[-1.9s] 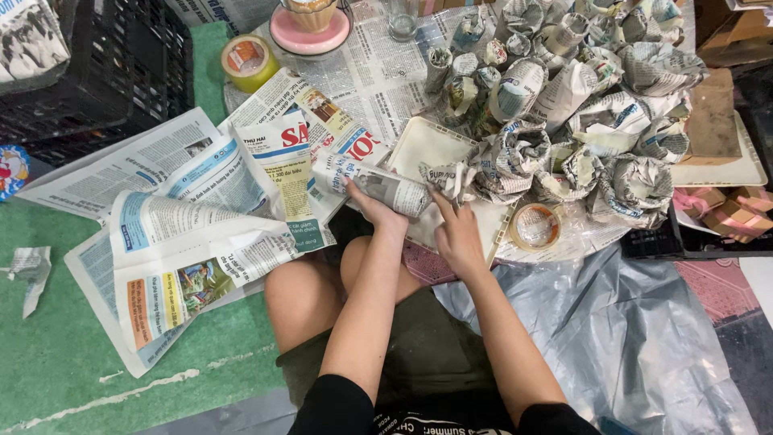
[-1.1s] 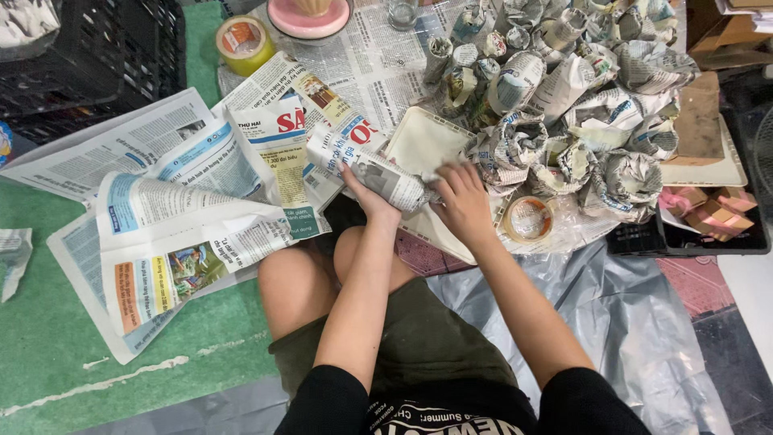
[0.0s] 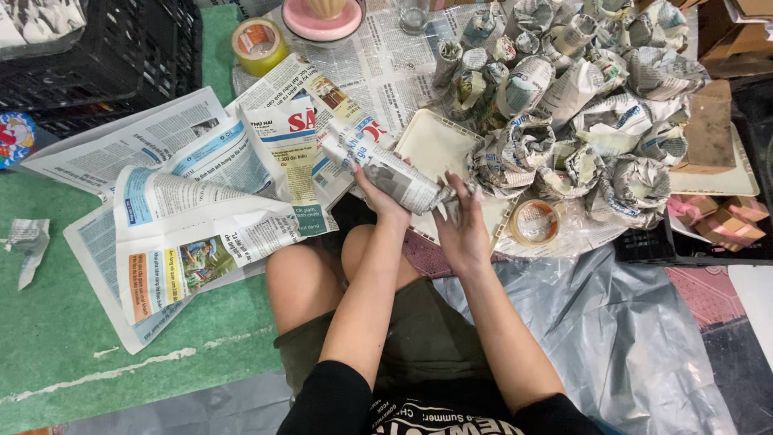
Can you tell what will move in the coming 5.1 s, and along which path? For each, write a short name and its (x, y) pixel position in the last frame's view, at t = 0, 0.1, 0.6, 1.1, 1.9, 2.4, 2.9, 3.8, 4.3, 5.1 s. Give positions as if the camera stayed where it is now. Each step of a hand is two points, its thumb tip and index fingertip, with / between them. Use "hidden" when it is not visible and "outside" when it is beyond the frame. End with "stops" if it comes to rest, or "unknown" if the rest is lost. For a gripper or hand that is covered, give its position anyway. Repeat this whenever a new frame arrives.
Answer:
newspaper-wrapped tall glass: (389, 174) (388, 174) (387, 174) (395, 176) (419, 168) (434, 172) (433, 175) (443, 182) (438, 186) (439, 175)
left hand: (354, 170)/(382, 154) (351, 170)/(377, 154) (355, 169)/(388, 154) (368, 169)/(409, 154) (435, 186)/(413, 156) (443, 191)/(424, 152) (446, 193)/(423, 153) (446, 187)/(452, 161) (452, 178)/(438, 177) (452, 192)/(448, 183)
right hand: (476, 196)/(454, 178) (458, 198)/(451, 175) (434, 219)/(438, 221) (460, 202)/(452, 209) (427, 197)/(443, 170) (423, 220)/(430, 184) (420, 207)/(432, 178) (417, 207)/(434, 180) (417, 203)/(433, 174) (428, 194)/(436, 177)

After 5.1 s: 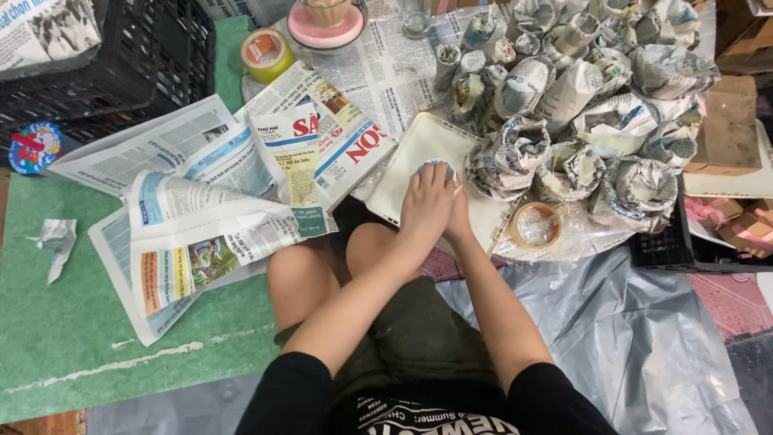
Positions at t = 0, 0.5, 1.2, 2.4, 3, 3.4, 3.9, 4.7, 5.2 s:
newspaper-wrapped tall glass: (437, 176) (435, 174) (430, 183) (445, 196) (445, 173) (434, 126) (411, 31) (430, 36) (426, 51)
left hand: (449, 193)/(444, 184) (450, 184)/(445, 173) (453, 191)/(396, 167) (463, 209)/(445, 172) (455, 195)/(410, 148) (441, 147)/(414, 121) (413, 55)/(384, 28) (419, 54)/(409, 33) (309, 142)/(283, 134)
right hand: (427, 195)/(435, 179) (423, 191)/(435, 169) (421, 196)/(440, 175) (464, 188)/(446, 182) (471, 170)/(442, 159) (453, 130)/(427, 118) (422, 120)/(417, 110) (419, 119)/(414, 109) (341, 174)/(335, 169)

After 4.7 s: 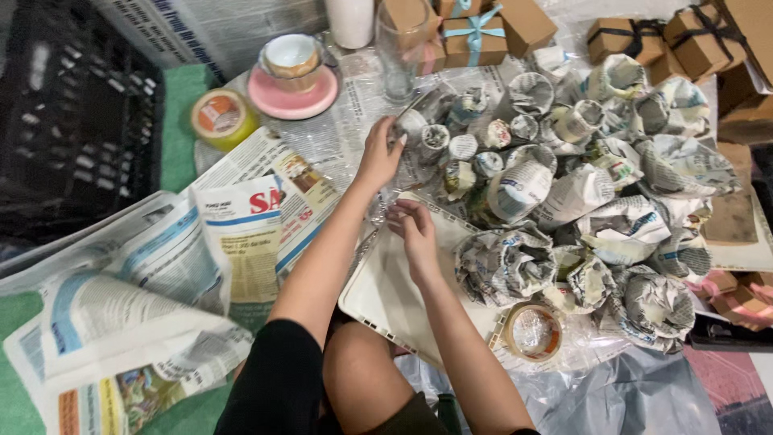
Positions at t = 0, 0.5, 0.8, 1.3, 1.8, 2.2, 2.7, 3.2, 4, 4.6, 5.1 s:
newspaper-wrapped tall glass: (415, 117) (410, 134) stops
large newspaper sheet with red masthead: (163, 296) (159, 304) (152, 315) (176, 340) (188, 361) (249, 367) (248, 383) (238, 364) outside outside outside
left hand: (403, 137)/(393, 115) (279, 227)/(248, 219) (262, 227)/(262, 228) (292, 236)/(288, 228) (241, 349)/(207, 315) (243, 390)/(212, 355) outside (231, 358)/(243, 315) outside/(257, 429) outside/(128, 434) outside
right hand: (403, 215)/(397, 203) (313, 273)/(307, 265) (294, 283)/(295, 264) (293, 320)/(285, 306) (343, 277)/(336, 265) (395, 244)/(387, 235) (425, 230)/(412, 212) (476, 300)/(451, 330) (445, 431)/(416, 363) outside outside/(411, 428)

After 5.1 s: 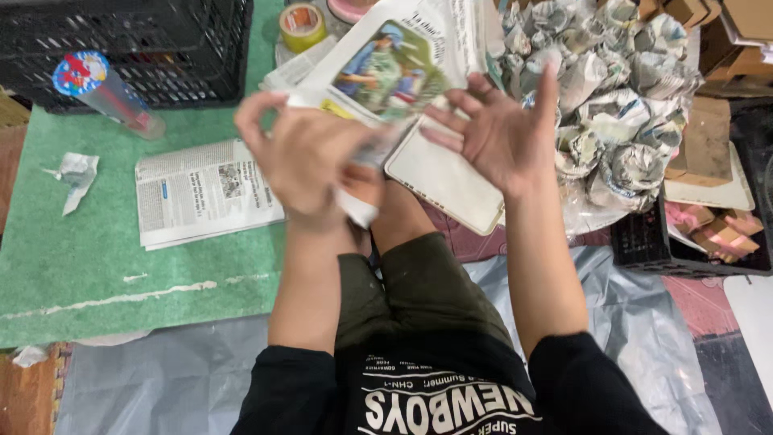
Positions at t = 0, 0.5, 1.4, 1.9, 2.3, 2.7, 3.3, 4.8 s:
large newspaper sheet with red masthead: (386, 79) (432, 161) (292, 191) (285, 193) (286, 190) (303, 194) (309, 185) (303, 207)
small tan cup with white interior: outside outside outside outside outside outside outside (416, 76)
left hand: (385, 133)/(366, 132) (397, 193)/(387, 182) (129, 163)/(155, 159) (277, 170)/(272, 130) (395, 170)/(385, 140) (402, 171)/(387, 144) (429, 154)/(418, 124) (440, 218)/(442, 187)
right hand: (553, 64)/(474, 84) (574, 30)/(577, 40) (449, 164)/(449, 156) (415, 171)/(417, 162) (436, 171)/(439, 153) (428, 190)/(438, 162) (433, 115)/(439, 91) (420, 95)/(420, 85)

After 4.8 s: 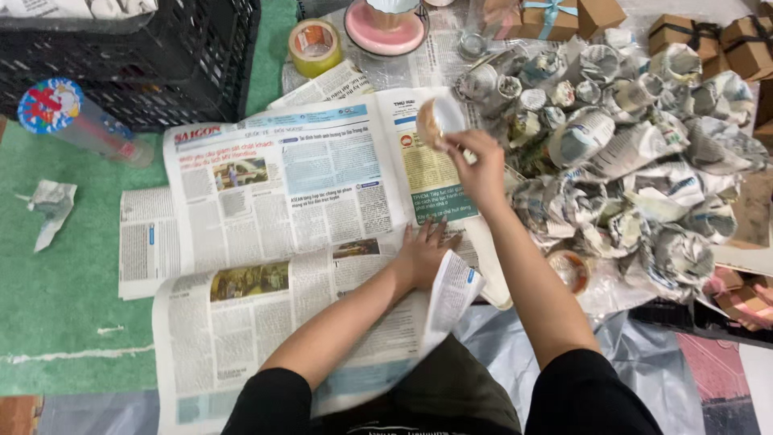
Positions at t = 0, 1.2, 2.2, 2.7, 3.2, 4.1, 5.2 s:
large newspaper sheet with red masthead: (302, 250) (319, 239) (326, 270) (331, 282) (322, 280) (317, 258) (319, 258)
small tan cup with white interior: (440, 122) (448, 203) stops
left hand: (453, 271)/(457, 235) (429, 214)/(436, 214) (439, 355)/(436, 310) (454, 338)/(454, 327) (451, 353)/(424, 310) (421, 303)/(414, 267) (395, 302)/(397, 296)
right hand: (443, 145)/(444, 135) (453, 220)/(448, 206) (513, 317)/(516, 310) (479, 345)/(471, 334) (454, 359)/(454, 321) (445, 284)/(439, 263) (474, 252)/(463, 238)

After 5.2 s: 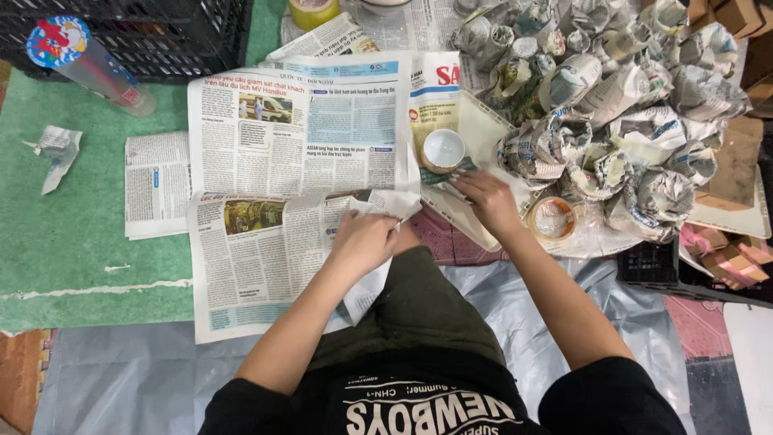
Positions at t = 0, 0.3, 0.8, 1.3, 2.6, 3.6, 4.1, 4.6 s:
large newspaper sheet with red masthead: (316, 196) (311, 185) (310, 180) (310, 181) (304, 178) (307, 181) stops
small tan cup with white interior: (443, 150) (443, 150) (438, 134) hidden hidden hidden hidden hidden
left hand: (389, 238)/(391, 234) (417, 219)/(430, 165) (441, 183)/(433, 142) (435, 152)/(422, 118) (432, 175)/(429, 143) (421, 164)/(415, 119) (419, 165)/(430, 124) (426, 167)/(411, 126)
right hand: (465, 193)/(455, 178) (455, 196)/(444, 185) (448, 156)/(440, 137) (448, 181)/(447, 149) (444, 174)/(442, 148) (435, 126)/(433, 122) (446, 98)/(450, 85) (441, 148)/(442, 95)

